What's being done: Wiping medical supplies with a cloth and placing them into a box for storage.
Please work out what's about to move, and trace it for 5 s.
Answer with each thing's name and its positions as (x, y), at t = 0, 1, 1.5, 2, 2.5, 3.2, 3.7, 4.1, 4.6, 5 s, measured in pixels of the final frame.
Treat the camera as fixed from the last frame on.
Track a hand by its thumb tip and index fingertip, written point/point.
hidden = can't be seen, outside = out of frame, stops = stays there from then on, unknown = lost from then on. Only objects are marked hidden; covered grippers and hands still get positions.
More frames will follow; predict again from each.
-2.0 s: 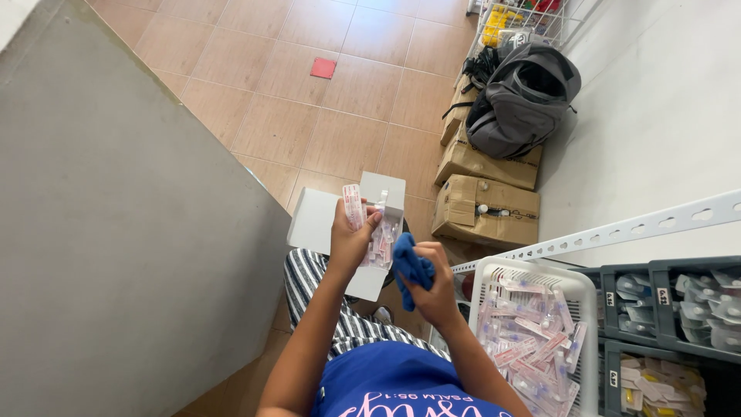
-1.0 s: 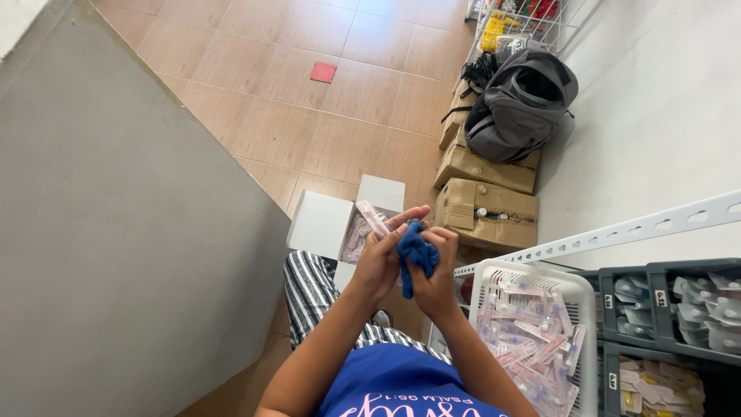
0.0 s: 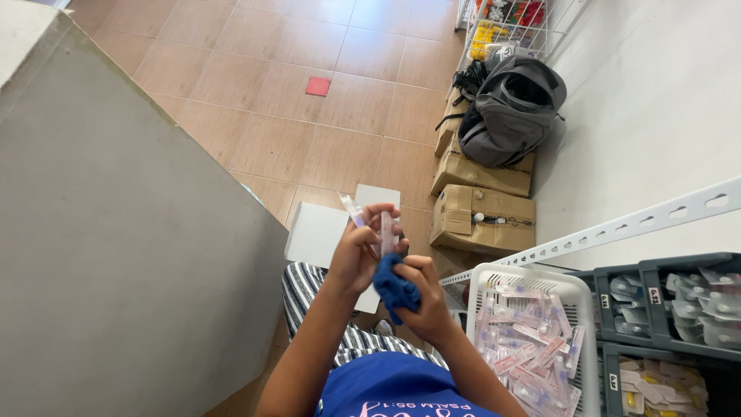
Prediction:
blue cloth: (395, 287) (420, 260) (429, 260) (470, 239) (454, 242) (476, 236) (457, 244) (447, 251) (427, 253) (407, 245)
bunch of pink-and-white medical packets: (353, 212) (388, 241) (398, 249) (362, 235) (425, 279) (416, 274) (377, 228) (418, 247) (407, 243) (386, 230)
pink-and-white medical packet: (387, 234) (444, 231) (439, 233) (435, 242) (439, 244) (435, 292) (385, 251) hidden hidden hidden
left hand: (377, 240)/(392, 207) (414, 247)/(415, 246) (417, 251)/(418, 244) (399, 241)/(403, 242) (425, 263)/(432, 245) (434, 282)/(440, 269) (386, 231)/(378, 216) (424, 265)/(407, 214) (420, 258)/(418, 227) (391, 244)/(387, 221)
right hand: (394, 299)/(399, 266) (412, 264)/(426, 243) (422, 260)/(435, 244) (480, 239)/(470, 221) (442, 250)/(452, 234) (471, 241)/(488, 229) (459, 250)/(473, 239) (438, 257)/(450, 238) (438, 268)/(434, 240) (417, 279)/(431, 232)

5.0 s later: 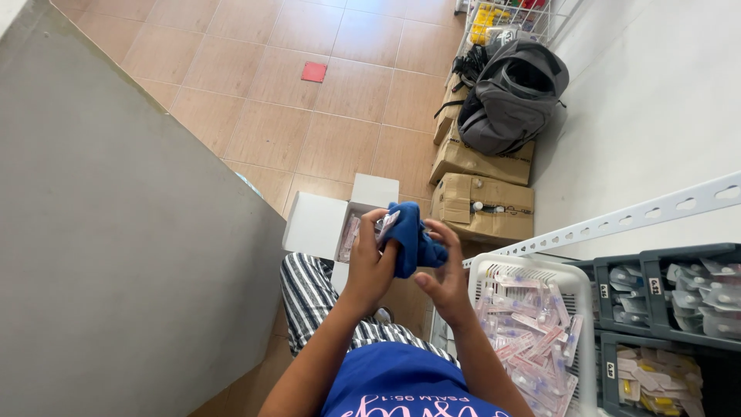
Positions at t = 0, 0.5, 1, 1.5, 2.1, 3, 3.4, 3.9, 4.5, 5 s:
blue cloth: (409, 239) (401, 238) (404, 237) (401, 239) (408, 273) (424, 256) (405, 272) (427, 241) (423, 223) (422, 231)
bunch of pink-and-white medical packets: (387, 224) (358, 221) (338, 218) (398, 244) (405, 257) (320, 221) (368, 229) (330, 213) (420, 251) (406, 251)
left hand: (392, 238)/(387, 215) (366, 228)/(364, 211) (352, 222)/(353, 210) (404, 247)/(394, 235) (420, 270)/(396, 253) (348, 236)/(342, 232) (367, 226)/(392, 231) (362, 226)/(349, 195) (438, 268)/(428, 224) (408, 254)/(416, 221)
right hand: (418, 273)/(433, 226) (425, 261)/(438, 252) (451, 243)/(458, 230) (402, 271)/(415, 234) (422, 264)/(415, 244) (487, 246)/(479, 219) (434, 262)/(420, 239) (483, 244)/(481, 225) (409, 274)/(403, 256) (424, 267)/(418, 247)

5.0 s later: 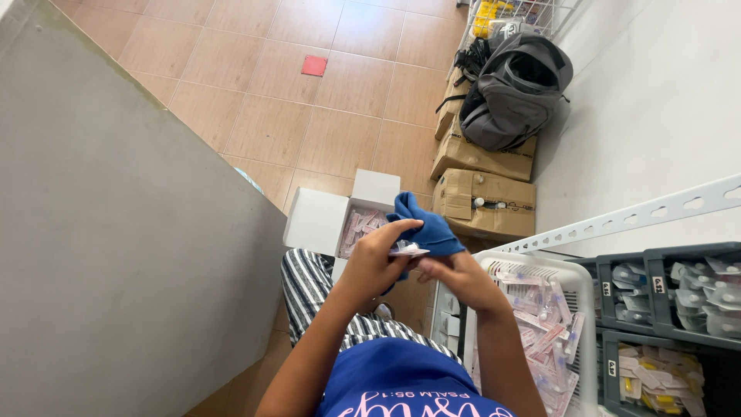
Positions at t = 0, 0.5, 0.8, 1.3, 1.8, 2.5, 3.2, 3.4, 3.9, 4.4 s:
blue cloth: (424, 229) (407, 245) (409, 241) (414, 257) (405, 253) (421, 254) (416, 241) (416, 236) (439, 250) (433, 265)
bunch of pink-and-white medical packets: (408, 250) (366, 227) (365, 225) (376, 240) (371, 236) (376, 239) (339, 213) (342, 214) (373, 238) (368, 254)
left hand: (410, 253)/(418, 219) (395, 242)/(390, 203) (390, 244)/(385, 206) (382, 259)/(387, 251) (397, 245)/(399, 239) (396, 263)/(388, 237) (372, 216)/(381, 211) (373, 215)/(379, 211) (395, 243)/(399, 231) (389, 258)/(401, 242)
right hand: (426, 265)/(419, 246) (446, 243)/(444, 212) (441, 246)/(431, 228) (464, 238)/(456, 243) (456, 265)/(440, 217) (439, 254)/(441, 222) (470, 217)/(436, 216) (451, 226)/(446, 210) (493, 234)/(464, 220) (462, 265)/(468, 269)

